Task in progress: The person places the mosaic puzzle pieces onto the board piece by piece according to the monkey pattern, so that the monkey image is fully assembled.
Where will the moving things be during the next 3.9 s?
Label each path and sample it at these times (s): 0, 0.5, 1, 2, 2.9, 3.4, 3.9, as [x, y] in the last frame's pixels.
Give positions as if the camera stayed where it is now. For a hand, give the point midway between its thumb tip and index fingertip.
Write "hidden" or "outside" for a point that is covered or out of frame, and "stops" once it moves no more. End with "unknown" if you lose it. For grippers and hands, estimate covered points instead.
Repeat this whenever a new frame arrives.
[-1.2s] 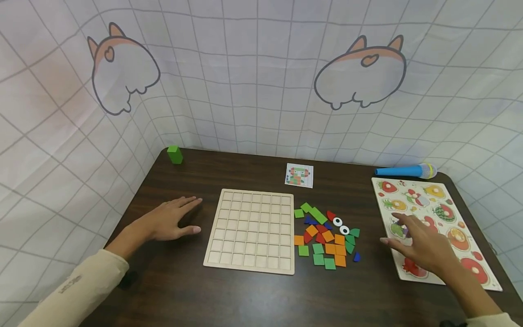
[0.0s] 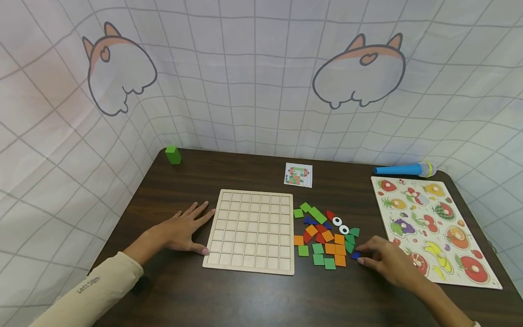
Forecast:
blue semicircle tile: [356, 256] [356, 255] [356, 253] [353, 251] [321, 233] [313, 233] [305, 228]
right hand: [352, 251] [350, 251] [351, 251] [343, 249] [312, 233] [304, 232] [299, 228]

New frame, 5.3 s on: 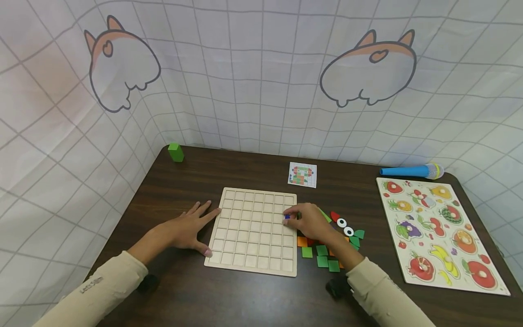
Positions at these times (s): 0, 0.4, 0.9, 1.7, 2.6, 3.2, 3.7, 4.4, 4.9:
right hand: [281, 216] [286, 215] [288, 217] [289, 213] [332, 211] [329, 214] [329, 213] [326, 212] [319, 217]

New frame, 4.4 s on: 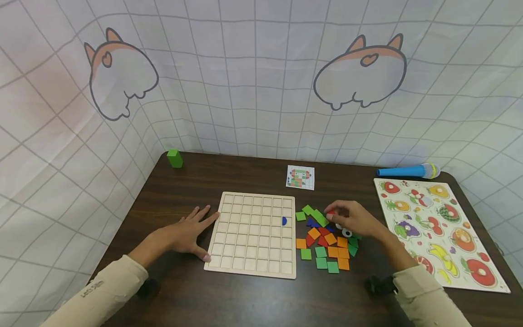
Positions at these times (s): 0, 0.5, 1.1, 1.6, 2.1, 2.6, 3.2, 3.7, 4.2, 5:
red quarter-circle tile: [331, 213] [328, 216] [317, 215] [305, 213] [283, 209] [277, 208] stops
right hand: [324, 213] [317, 218] [311, 217] [298, 213] [279, 208] [272, 208] [273, 209] [273, 209] [274, 209] [305, 214]

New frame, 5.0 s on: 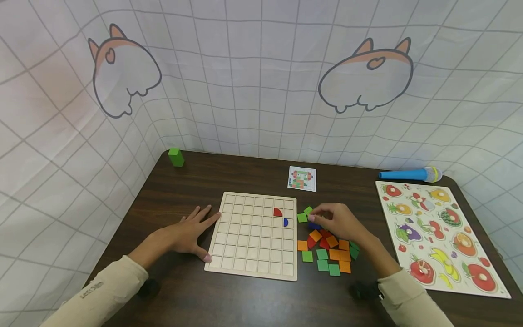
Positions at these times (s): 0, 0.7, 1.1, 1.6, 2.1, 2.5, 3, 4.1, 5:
orange square tile: [332, 241] [331, 241] [332, 241] [332, 242] [334, 240] [333, 241] [333, 237] [294, 225] [279, 221]
right hand: [307, 215] [326, 236] [328, 236] [327, 237] [330, 237] [329, 238] [325, 234] [292, 224] [278, 220]

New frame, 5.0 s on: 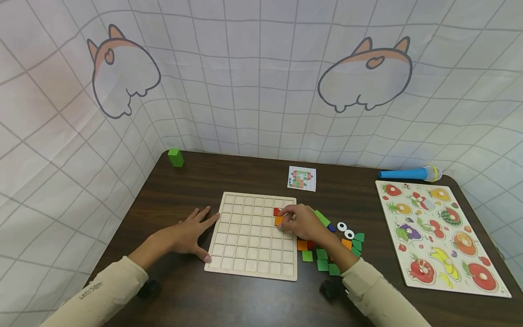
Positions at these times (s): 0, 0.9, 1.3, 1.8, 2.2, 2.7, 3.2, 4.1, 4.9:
red quarter-circle tile: [324, 244] [324, 244] [324, 244] [324, 241] [324, 241] [324, 241] [322, 242] [316, 236] [287, 234]
right hand: [277, 220] [279, 217] [302, 225] [319, 239] [318, 239] [319, 238] [316, 241] [308, 237] [280, 236]

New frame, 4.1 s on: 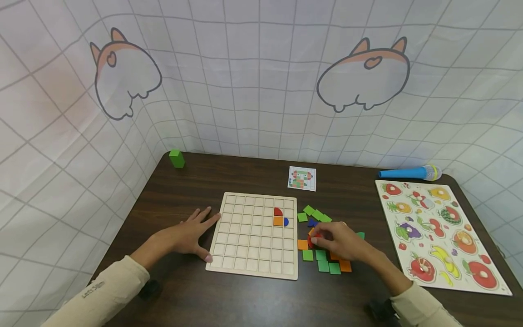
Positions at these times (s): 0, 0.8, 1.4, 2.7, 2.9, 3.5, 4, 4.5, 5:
red quarter-circle tile: [316, 235] [288, 233] [280, 230] stops
right hand: [309, 237] [280, 235] [275, 231] [274, 228] [275, 228] [278, 229] [278, 229] [286, 224] [307, 219]

